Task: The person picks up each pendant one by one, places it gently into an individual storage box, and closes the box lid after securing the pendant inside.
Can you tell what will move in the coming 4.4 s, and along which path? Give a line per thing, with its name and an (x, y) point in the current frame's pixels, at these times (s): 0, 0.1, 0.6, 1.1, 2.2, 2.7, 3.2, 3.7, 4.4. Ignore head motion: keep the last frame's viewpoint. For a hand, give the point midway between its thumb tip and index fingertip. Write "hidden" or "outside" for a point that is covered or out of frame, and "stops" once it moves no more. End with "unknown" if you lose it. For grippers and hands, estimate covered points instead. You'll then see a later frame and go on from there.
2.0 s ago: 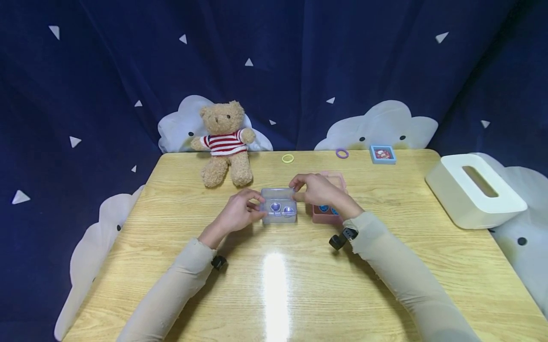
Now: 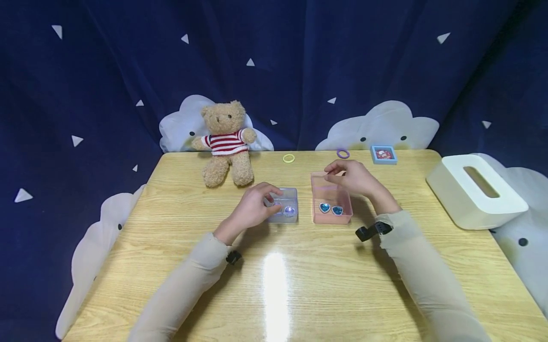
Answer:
left hand: (285, 201) (289, 201) (306, 203) (317, 207) (321, 210) (321, 210) (321, 210) (323, 210) (327, 208)
right hand: (328, 175) (332, 174) (343, 175) (346, 178) (346, 179) (347, 176) (347, 177) (352, 174) (359, 171)

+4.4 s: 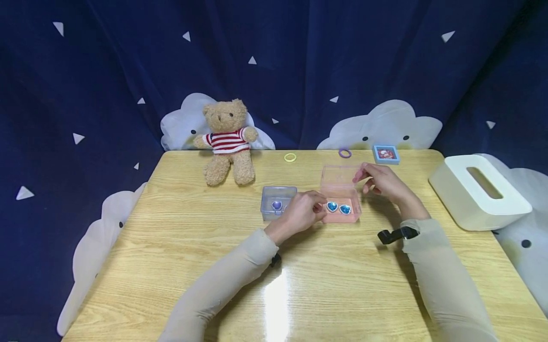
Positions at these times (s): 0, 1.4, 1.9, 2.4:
right hand: (361, 171) (354, 187) stops

